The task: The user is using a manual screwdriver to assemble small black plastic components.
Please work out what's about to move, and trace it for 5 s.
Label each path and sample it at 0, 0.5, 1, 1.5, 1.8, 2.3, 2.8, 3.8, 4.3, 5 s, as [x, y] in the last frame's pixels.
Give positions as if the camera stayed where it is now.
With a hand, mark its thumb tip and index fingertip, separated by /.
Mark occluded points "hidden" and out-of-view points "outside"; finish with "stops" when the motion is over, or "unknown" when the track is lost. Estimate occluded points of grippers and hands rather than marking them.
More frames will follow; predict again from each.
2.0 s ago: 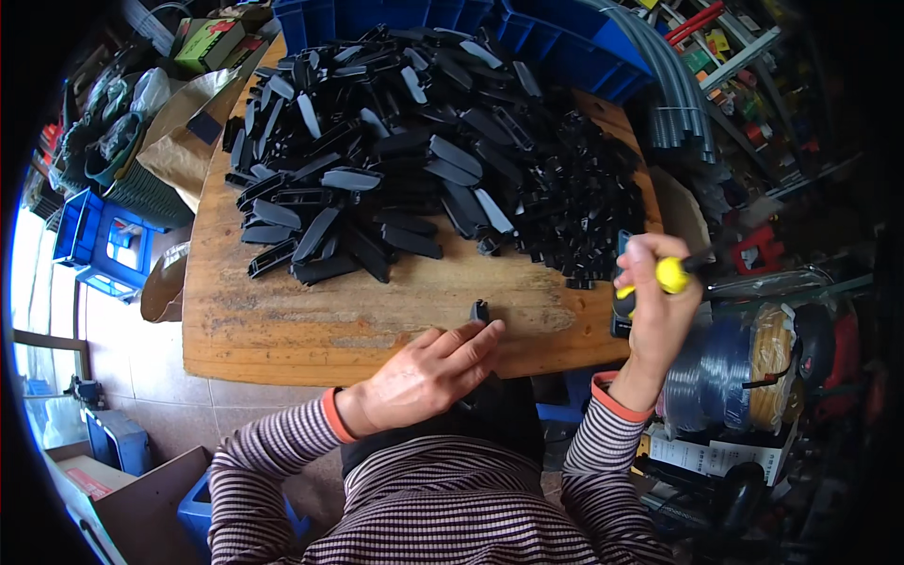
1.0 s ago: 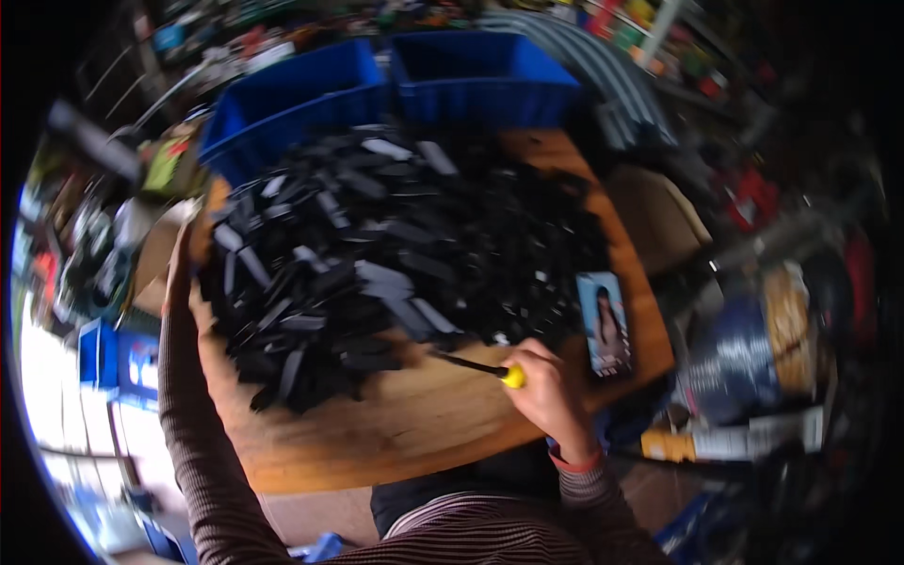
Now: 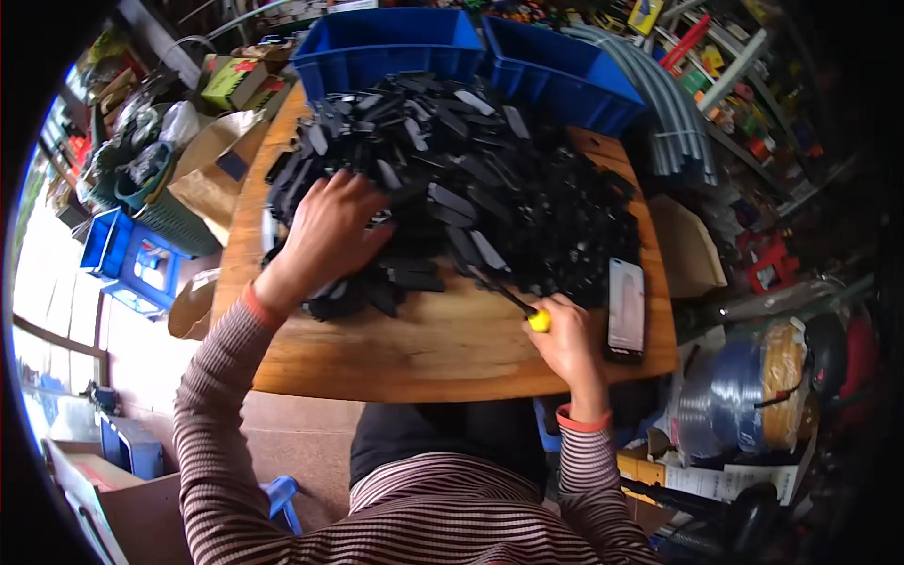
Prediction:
yellow-handled screwdriver: [538, 321] [527, 323] [529, 333] [528, 330] [509, 331] [507, 341] [603, 284] [519, 300] [538, 296] [502, 298]
long black plastic part: hidden [447, 319] [471, 368] [471, 335] [477, 343] [482, 336] [483, 339] hidden hidden hidden
long black plastic part: hidden hidden hidden hidden hidden hidden hidden [445, 292] [451, 336] [471, 339]
left hand: [378, 217]/[382, 192] [436, 327]/[445, 288] [460, 397]/[476, 364] [443, 376]/[458, 340] [461, 390]/[482, 351] [474, 392]/[486, 353] [481, 380]/[490, 341] [426, 294]/[431, 287] [436, 350]/[455, 316] [454, 395]/[487, 359]
right hand: [525, 325]/[536, 309] [524, 324]/[527, 309] [508, 332]/[517, 321] [504, 330]/[510, 317] [493, 334]/[493, 317] [497, 331]/[497, 323] [553, 271]/[556, 275] [514, 301]/[520, 289] [518, 305]/[527, 291] [503, 298]/[501, 285]

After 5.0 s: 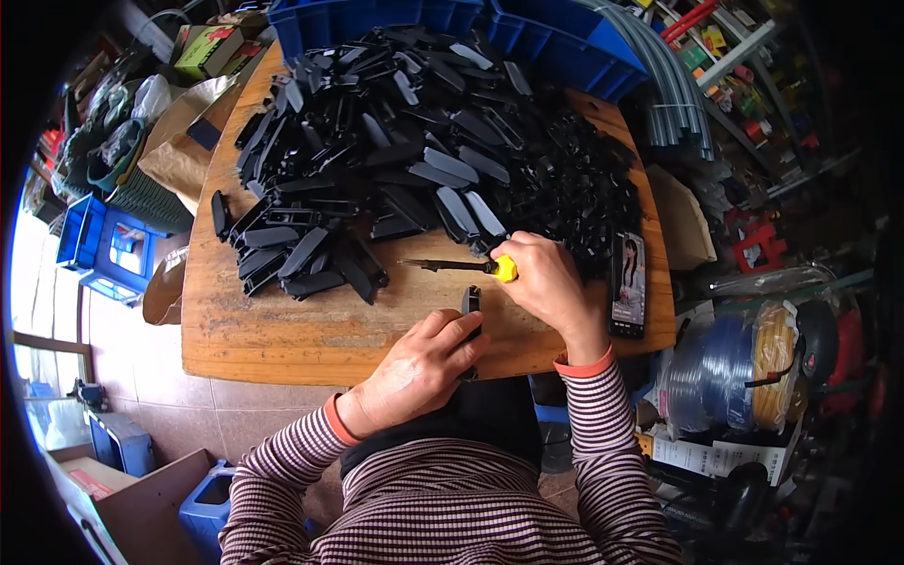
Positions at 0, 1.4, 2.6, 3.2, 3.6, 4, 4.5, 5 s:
yellow-handled screwdriver: [503, 268] [612, 265] [598, 230] [538, 266] [518, 280] [530, 284] [516, 295] [495, 320]
right hand: [503, 268]/[502, 254] [571, 234]/[569, 248] [527, 213]/[524, 228] [522, 263]/[529, 260] [511, 284]/[515, 267] [519, 290]/[521, 273] [489, 301]/[491, 283] [490, 312]/[484, 298]

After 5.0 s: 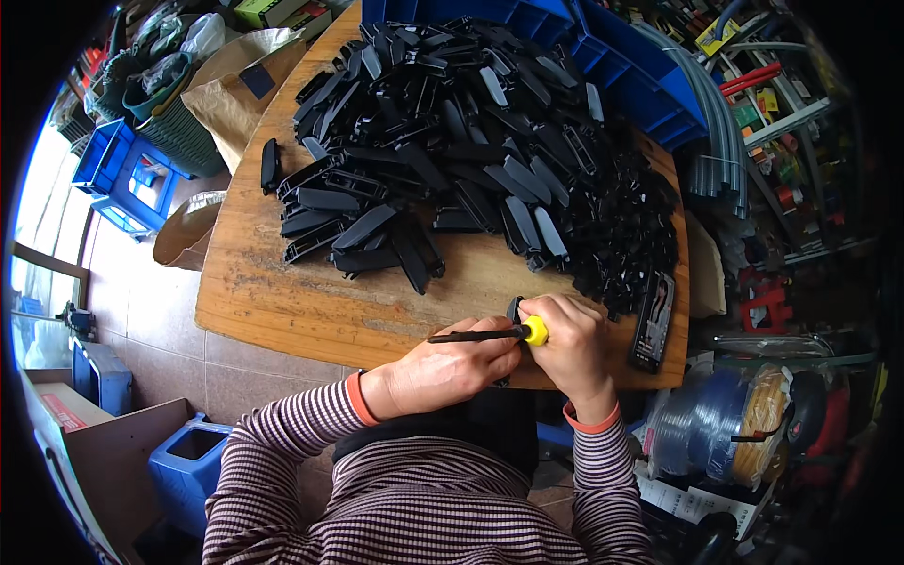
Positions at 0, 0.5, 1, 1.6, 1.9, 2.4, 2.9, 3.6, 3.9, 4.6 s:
yellow-handled screwdriver: [533, 331] [643, 287] [623, 296] [591, 293] [592, 325] [568, 335] [566, 311] [573, 283] [569, 301] [531, 321]
long black plastic part: hidden hidden hidden hidden hidden [500, 321] [521, 311] [502, 290] [511, 306] [512, 306]
left hand: [492, 374]/[517, 351] [493, 372]/[516, 349] [502, 351]/[527, 336] [468, 219]/[489, 205] [481, 263]/[493, 252] [468, 349]/[487, 330] [497, 360]/[517, 326] [480, 334]/[492, 314] [489, 329]/[498, 308] [487, 377]/[517, 351]
right hand: [528, 322]/[528, 308] [590, 271]/[586, 270] [599, 279]/[604, 281] [581, 293]/[587, 279] [575, 321]/[581, 304] [556, 331]/[560, 318] [544, 306]/[552, 293] [541, 273]/[550, 269] [543, 290]/[553, 286] [524, 309]/[533, 300]

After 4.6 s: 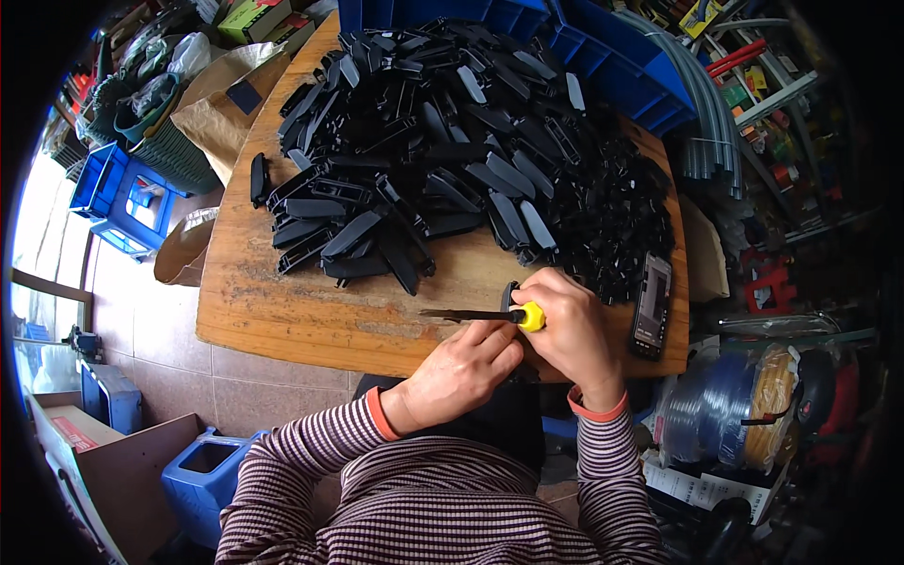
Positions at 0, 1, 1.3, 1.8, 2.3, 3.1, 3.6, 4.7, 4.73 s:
yellow-handled screwdriver: [528, 316] [584, 297] [580, 297] [582, 283] [576, 286] [574, 296] [527, 298] [589, 284] [586, 286]
long black plastic part: [508, 302] [540, 271] outside hidden hidden hidden hidden hidden hidden
long black plastic part: hidden hidden hidden hidden [502, 313] [501, 299] [503, 294] hidden hidden
left hand: [488, 374]/[516, 347] [506, 249]/[540, 241] outside [458, 76]/[481, 63] [493, 332]/[506, 294] [479, 361]/[517, 332] [483, 361]/[520, 333] [473, 266]/[489, 244] [466, 258]/[479, 237]
right hand: [521, 304]/[529, 295] [567, 296]/[580, 285] [564, 297]/[577, 286] [568, 289]/[582, 276] [563, 290]/[578, 279] [562, 298]/[568, 284] [520, 292]/[520, 278] [575, 279]/[585, 269] [571, 284]/[579, 272]

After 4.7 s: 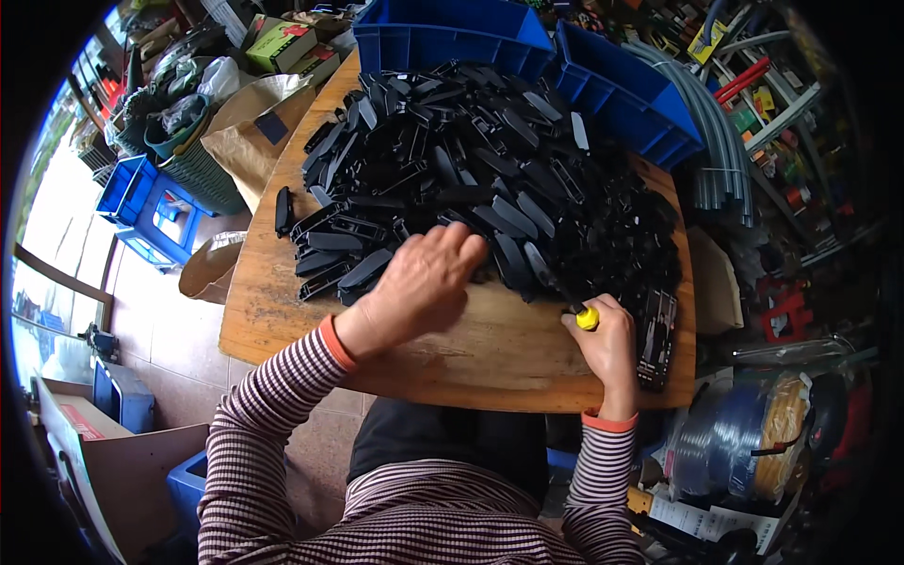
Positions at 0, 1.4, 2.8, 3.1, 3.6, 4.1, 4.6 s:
yellow-handled screwdriver: [586, 318] [549, 332] [492, 418] [469, 417] [473, 417] [491, 441] [583, 411]
long black plastic part: hidden [510, 333] [520, 343] [471, 332] hidden hidden hidden
long black plastic part: hidden hidden hidden hidden hidden [539, 375] [512, 392]
left hand: [468, 292]/[481, 273] [484, 395]/[517, 354] [501, 343]/[525, 325] [460, 351]/[477, 329] [359, 271]/[365, 250] [504, 340]/[545, 334] [467, 384]/[512, 371]
right hand: [571, 317]/[579, 305] [529, 332]/[535, 316] [490, 422]/[486, 415] [470, 416]/[470, 411] [480, 416]/[482, 413] [482, 444]/[486, 439] [549, 409]/[555, 402]

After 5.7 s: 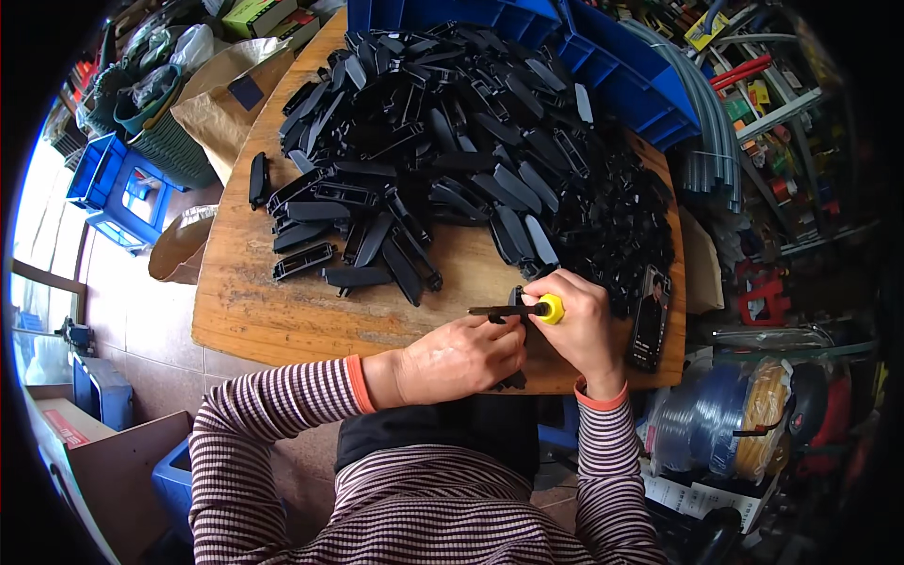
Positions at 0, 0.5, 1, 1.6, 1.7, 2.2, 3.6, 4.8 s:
yellow-handled screwdriver: [548, 308] [605, 282] [587, 270] [580, 315] [577, 322] [562, 326] [550, 321] [617, 285]
long black plastic part: [516, 309] [517, 311] [523, 312] [512, 311] [516, 308] [484, 315] [519, 320] [516, 324]
left hand: [494, 366]/[512, 350] [490, 367]/[511, 350] [489, 368]/[518, 348] [483, 367]/[521, 343] [488, 361]/[527, 341] [455, 345]/[489, 333] [498, 375]/[526, 350] [490, 375]/[520, 351]
right hand: [533, 304]/[536, 293] [567, 271]/[574, 272] [572, 242]/[570, 257] [555, 307]/[567, 295] [555, 315]/[568, 303] [545, 319]/[551, 306] [532, 312]/[536, 301] [592, 259]/[587, 273]

